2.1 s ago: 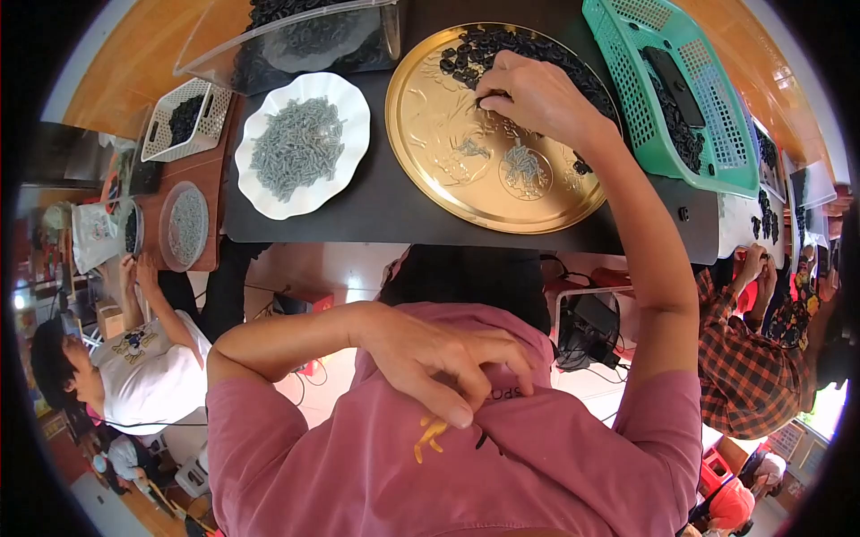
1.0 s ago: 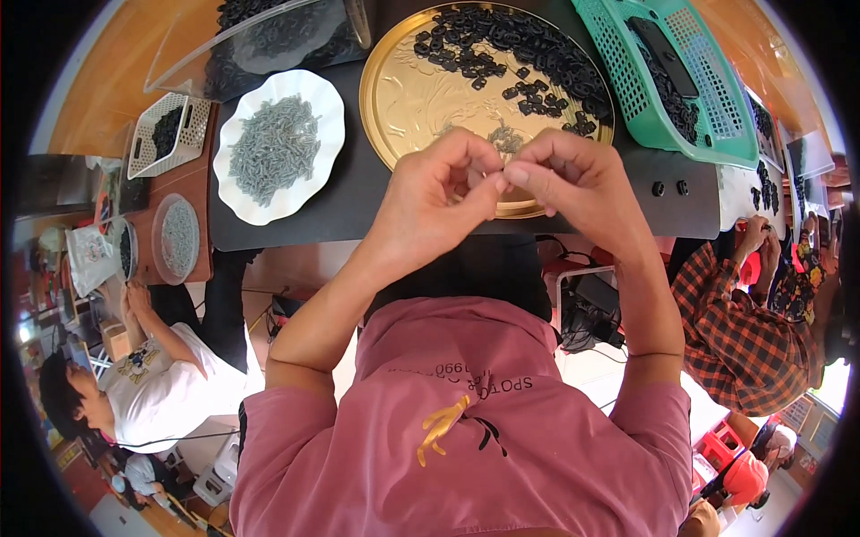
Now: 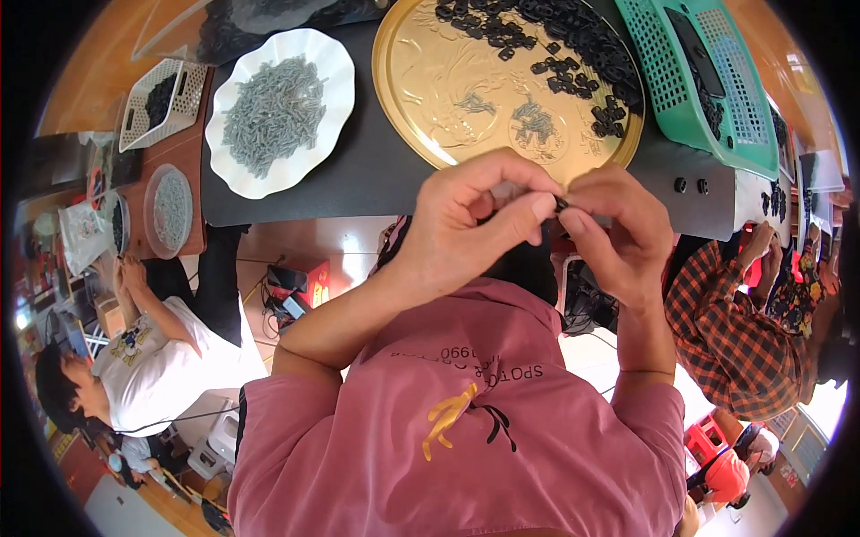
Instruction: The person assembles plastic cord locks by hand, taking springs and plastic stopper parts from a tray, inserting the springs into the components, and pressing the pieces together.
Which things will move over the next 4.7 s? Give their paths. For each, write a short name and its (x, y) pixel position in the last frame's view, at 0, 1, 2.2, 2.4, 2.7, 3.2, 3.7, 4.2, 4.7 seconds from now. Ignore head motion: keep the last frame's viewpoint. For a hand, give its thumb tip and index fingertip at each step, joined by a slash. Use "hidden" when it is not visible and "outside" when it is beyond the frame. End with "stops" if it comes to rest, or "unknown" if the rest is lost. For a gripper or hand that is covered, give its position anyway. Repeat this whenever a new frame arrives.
small black cord lock plunger: (560, 204) (527, 225) (479, 178) (474, 172) (472, 171) (471, 168) (464, 152) (456, 136) (499, 127)
left hand: (542, 205)/(552, 194) (516, 238)/(529, 222) (464, 186)/(468, 163) (460, 180)/(462, 160) stops
right hand: (561, 214)/(567, 205) (541, 232)/(542, 214) (533, 97)/(537, 91) (513, 116)/(515, 109) (498, 96)/(502, 89) (495, 80)/(506, 83) (464, 80)/(469, 76) (488, 74)/(482, 63) (538, 115)/(528, 112)

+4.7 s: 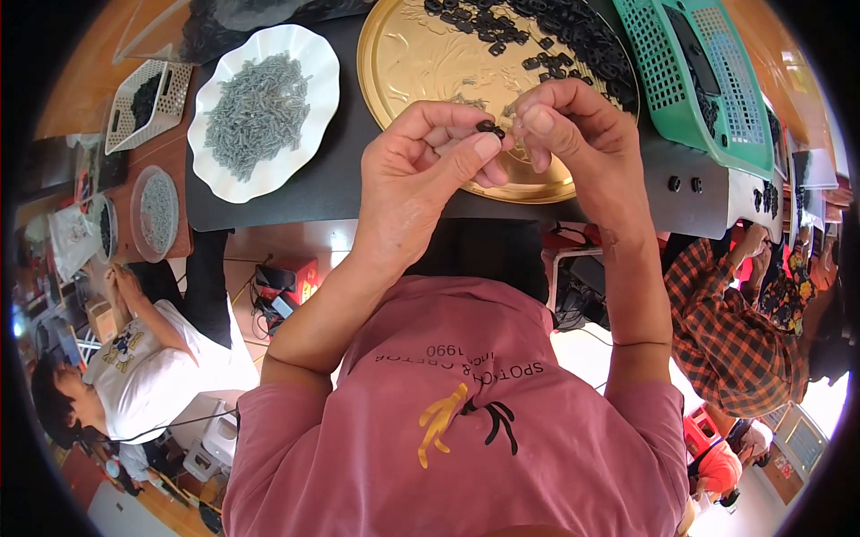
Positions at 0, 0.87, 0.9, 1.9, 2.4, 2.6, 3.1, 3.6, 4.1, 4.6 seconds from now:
small black cord lock plunger: (490, 129) (515, 133) (516, 134) (509, 131) (511, 124) (513, 129) (518, 135) (512, 131) (512, 127) (517, 155)
small metal spring: (511, 111) (526, 124) (526, 125) (514, 124) (529, 125) (526, 125) (528, 128) (521, 122) (523, 127) hidden
left hand: (486, 143)/(485, 118) (503, 141)/(507, 129) (504, 143)/(506, 130) (507, 144)/(507, 130) (501, 130)/(504, 115) (504, 135)/(507, 122) (511, 141)/(510, 127) (507, 136)/(506, 126) (504, 129)/(507, 118) (514, 160)/(511, 153)
right hand: (531, 117)/(521, 113) (541, 118)/(528, 115) (542, 118)/(528, 116) (533, 131)/(527, 131) (555, 130)/(553, 120) (548, 135)/(554, 121) (536, 140)/(546, 132) (535, 131)/(536, 127) (541, 142)/(544, 130) (533, 161)/(535, 164)

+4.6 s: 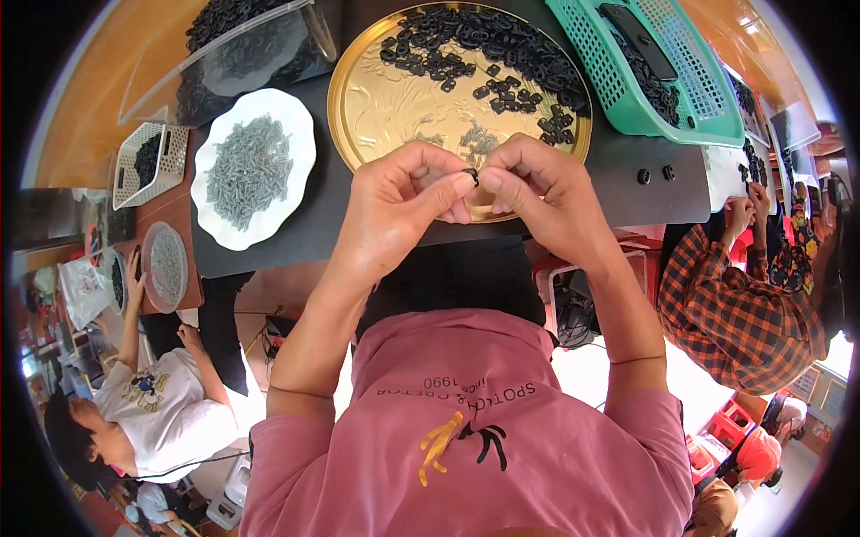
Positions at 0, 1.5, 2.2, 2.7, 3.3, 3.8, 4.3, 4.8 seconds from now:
small black cord lock plunger: (470, 176) (463, 157) (421, 152) (421, 160) (416, 155) (440, 115) (463, 114) (429, 94)
black oval cord lock housing: hidden hidden hidden hidden (420, 43) (458, 88) (463, 96) (477, 88)
left hand: (467, 181)/(466, 175) (457, 162)/(459, 156) (412, 155)/(417, 148) (413, 166)/(418, 155) (408, 160)/(412, 153) (433, 121)/(434, 104) (455, 121)/(454, 107) (426, 98)/(424, 90)
right hand: (487, 180)/(491, 182) (479, 164)/(481, 162) (487, 55)/(485, 52) (428, 32)/(429, 25) (428, 48)/(422, 39) (477, 87)/(454, 77) (477, 100)/(461, 86) (494, 89)/(477, 76)

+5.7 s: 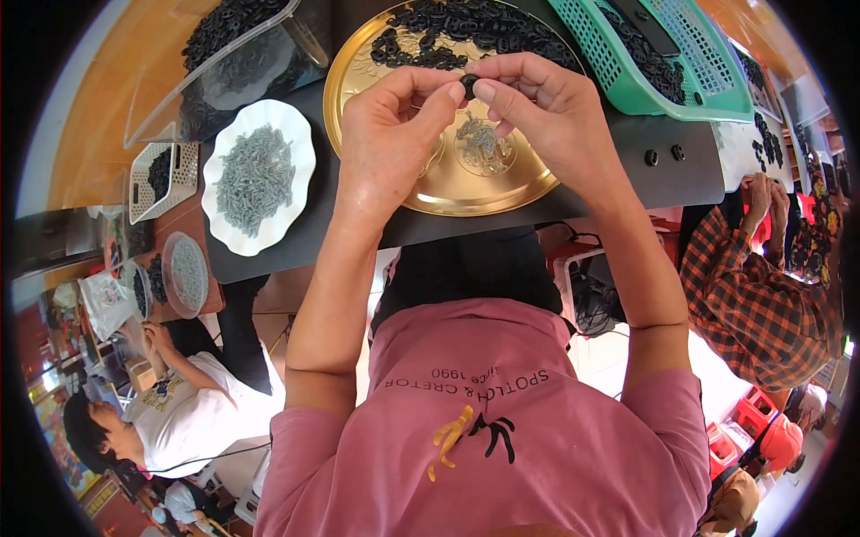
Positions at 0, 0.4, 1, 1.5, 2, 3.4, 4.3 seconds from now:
black oval cord lock housing: (470, 86) (471, 86) (462, 67) (454, 78) (462, 78) (662, 148) (664, 139)
left hand: (459, 91)/(459, 85) (459, 94)/(462, 86) (454, 89)/(445, 71) (455, 98)/(445, 72) (449, 88)/(456, 78) (484, 183)/(487, 180) (391, 133)/(391, 131)
right hand: (484, 91)/(474, 79) (482, 91)/(478, 76) (472, 65)/(461, 55) (466, 76)/(460, 70) (483, 81)/(471, 68) (664, 167)/(662, 158) (542, 188)/(537, 173)

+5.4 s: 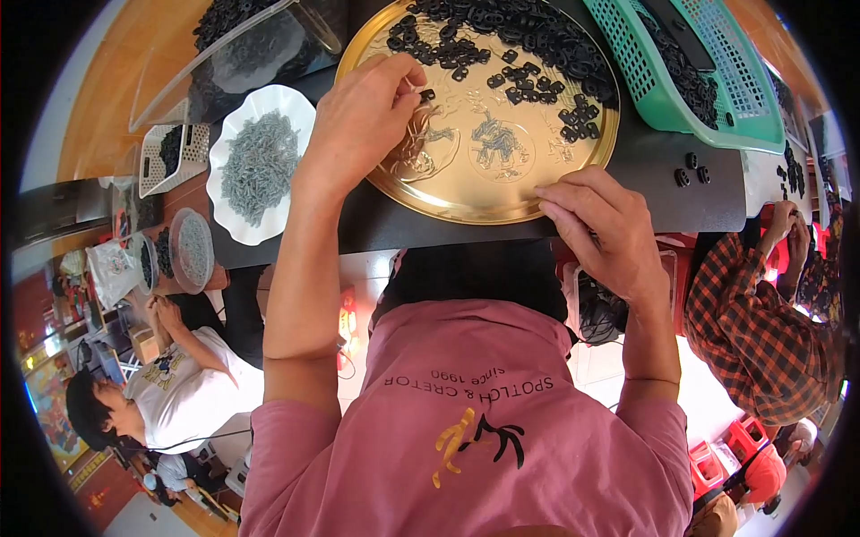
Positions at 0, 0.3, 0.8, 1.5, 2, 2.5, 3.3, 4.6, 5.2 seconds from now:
small black cord lock plunger: (426, 95) (423, 94) (426, 92) (443, 107) (462, 124) (457, 128) (440, 167) (433, 127) (469, 136)
black oval cord lock housing: hidden hidden hidden hidden hidden hidden hidden (480, 100) (499, 114)
left hand: (412, 99)/(412, 85) (409, 92)/(421, 83) (414, 91)/(420, 80) (393, 102)/(394, 84) (463, 145)/(448, 125) (444, 136)/(453, 130) (433, 172)/(440, 166) (419, 136)/(427, 117) (457, 141)/(463, 128)

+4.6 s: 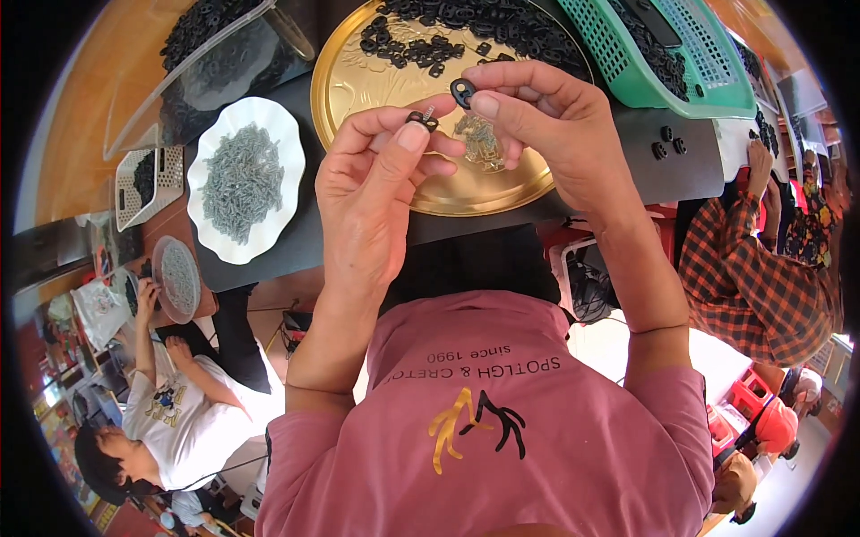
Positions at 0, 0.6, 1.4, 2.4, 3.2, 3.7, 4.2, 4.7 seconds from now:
small black cord lock plunger: (422, 122) (458, 127) (454, 127) (459, 127) (452, 159) (444, 162) (435, 171) (437, 168)
black oval cord lock housing: (464, 93) (484, 105) (466, 115) (465, 114) (454, 144) (444, 150) (436, 159) (439, 159)
left hand: (407, 132)/(413, 113) (445, 134)/(448, 121) (442, 137)/(446, 124) (455, 145)/(449, 112) (465, 179)/(461, 133) (460, 180)/(456, 136) (448, 186)/(446, 144) (450, 185)/(447, 145)
right hand: (485, 104)/(471, 84) (505, 120)/(491, 91) (487, 125)/(475, 99) (485, 121)/(473, 99) (480, 130)/(467, 140) (468, 144)/(460, 160) (461, 150)/(460, 172) (464, 152)/(458, 173)

